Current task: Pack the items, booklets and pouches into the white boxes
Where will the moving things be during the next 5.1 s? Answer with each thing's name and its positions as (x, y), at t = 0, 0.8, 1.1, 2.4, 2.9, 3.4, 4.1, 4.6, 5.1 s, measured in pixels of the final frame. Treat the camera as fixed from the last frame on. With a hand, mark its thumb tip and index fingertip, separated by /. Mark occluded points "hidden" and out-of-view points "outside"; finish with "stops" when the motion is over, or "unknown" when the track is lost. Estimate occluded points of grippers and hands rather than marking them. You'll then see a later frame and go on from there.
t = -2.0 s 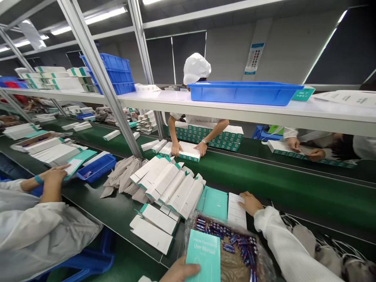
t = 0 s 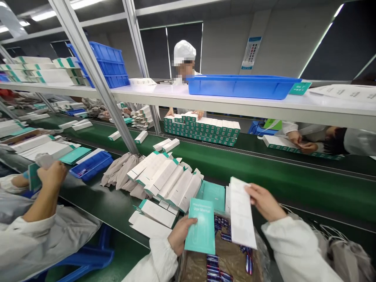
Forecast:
teal user manual: (201, 226) (228, 242) (226, 239) (230, 248) (225, 240) (218, 218) (234, 272) (227, 256) (231, 262)
white instruction leaflet: (241, 213) (215, 240) (215, 239) (213, 248) (209, 233) (205, 220) (218, 254) (213, 244) (218, 250)
grey drawstring pouch: hidden (294, 237) (294, 237) hidden (283, 232) (315, 244) (262, 279) (266, 280) outside
left hand: (199, 219)/(200, 217) (216, 225)/(221, 229) (214, 229)/(221, 232) (212, 234)/(218, 239) (213, 229)/(215, 226) (209, 216)/(210, 211) (226, 246)/(230, 244) (217, 236)/(222, 233) (219, 242)/(226, 238)
right hand: (244, 187)/(245, 193) (226, 216)/(226, 223) (232, 228)/(227, 224) unknown

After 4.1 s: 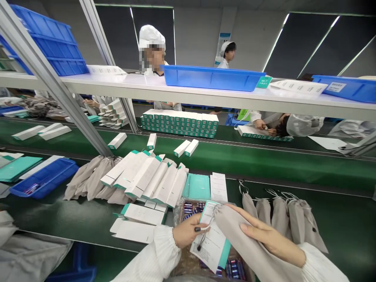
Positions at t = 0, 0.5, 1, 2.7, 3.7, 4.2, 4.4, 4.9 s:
teal user manual: (223, 249) (217, 237) (220, 241) (213, 226) hidden hidden hidden (230, 194)
white instruction leaflet: (209, 238) (203, 231) (208, 235) hidden hidden hidden hidden hidden
grey drawstring pouch: (247, 247) (249, 246) (251, 251) (219, 228) hidden hidden hidden (239, 198)
white box with teal ends: hidden hidden hidden (142, 179) (141, 176) (143, 174) (152, 165) (195, 226)
left hand: (215, 229)/(218, 226) (206, 223)/(211, 219) (209, 227)/(215, 222) (212, 243)/(208, 218) (148, 182)/(140, 175) (149, 184)/(139, 175) (149, 179)/(142, 171) (197, 240)/(197, 218)
right hand: (240, 222)/(225, 205) (244, 229)/(228, 210) (237, 227)/(223, 212) (204, 252)/(202, 241) unknown

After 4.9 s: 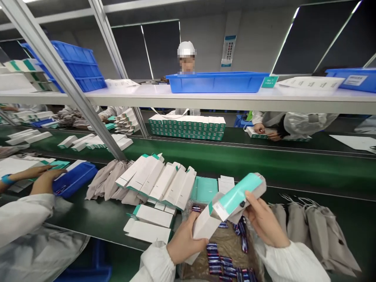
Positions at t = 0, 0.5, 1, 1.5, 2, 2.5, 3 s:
teal user manual: (236, 197) (231, 211) (220, 217) hidden hidden hidden hidden
grey drawstring pouch: (245, 201) (244, 212) (230, 220) (232, 216) (233, 225) (231, 219) (235, 211)
white box with teal ends: (203, 229) (204, 228) (209, 242) (207, 247) (212, 248) (212, 248) (220, 246)
left hand: (204, 242)/(204, 221) (200, 235)/(205, 214) (213, 257)/(213, 228) (214, 259)/(215, 229) (218, 259)/(218, 229) (220, 255)/(219, 227) (230, 253)/(225, 224)
right hand: (246, 191)/(239, 188) (231, 214)/(230, 206) (239, 211)/(233, 204) (227, 232)/(222, 233) (231, 220)/(228, 223) (235, 221)/(221, 210) (242, 205)/(234, 197)

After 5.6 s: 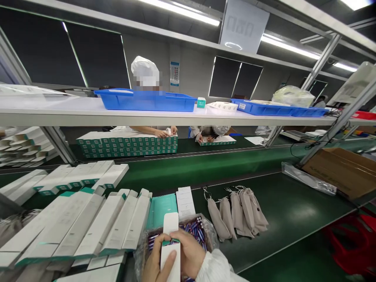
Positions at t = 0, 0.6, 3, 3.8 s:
white box with teal ends: (170, 260) outside (173, 170) (173, 170)
teal user manual: (163, 209) (163, 209) (167, 217) (159, 257)
left hand: (174, 249)/(171, 240) (183, 257)/(177, 238) (158, 277)/(159, 281) (147, 251)/(163, 253)
right hand: (170, 231)/(165, 233) (172, 239)/(173, 236) (164, 208)/(162, 205) (163, 262)/(162, 268)

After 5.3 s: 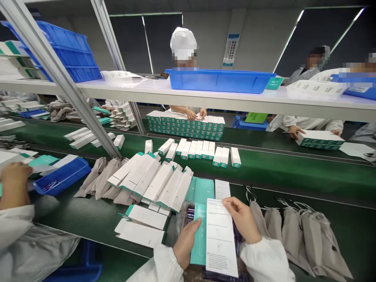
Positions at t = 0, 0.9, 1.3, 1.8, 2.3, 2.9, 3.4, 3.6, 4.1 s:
teal user manual: (199, 234) (198, 231) (193, 231) (193, 233) (206, 248) (206, 241) (204, 235) (196, 221) (212, 273)
white instruction leaflet: (221, 238) (205, 247) (202, 251) (202, 255) (192, 252) (191, 244) (187, 243) (182, 227) (191, 270)
white instruction leaflet: hidden hidden hidden (211, 239) (226, 190) (222, 195) stops
grey drawstring pouch: (258, 219) (258, 219) (258, 219) (258, 219) (258, 221) (258, 222) (266, 239) (272, 251) (223, 275)
left hand: (203, 217)/(208, 220) (208, 231)/(212, 226) (207, 235)/(211, 230) (201, 227)/(211, 231) (191, 232)/(196, 232) (191, 226)/(195, 229) (191, 226)/(194, 221) (188, 220)/(191, 211) (201, 240)/(211, 235)
right hand: (224, 201)/(223, 205) (220, 224)/(216, 216) (219, 228)/(215, 218) (215, 236)/(215, 239) (231, 179)/(229, 177) (251, 213)/(260, 208) unknown

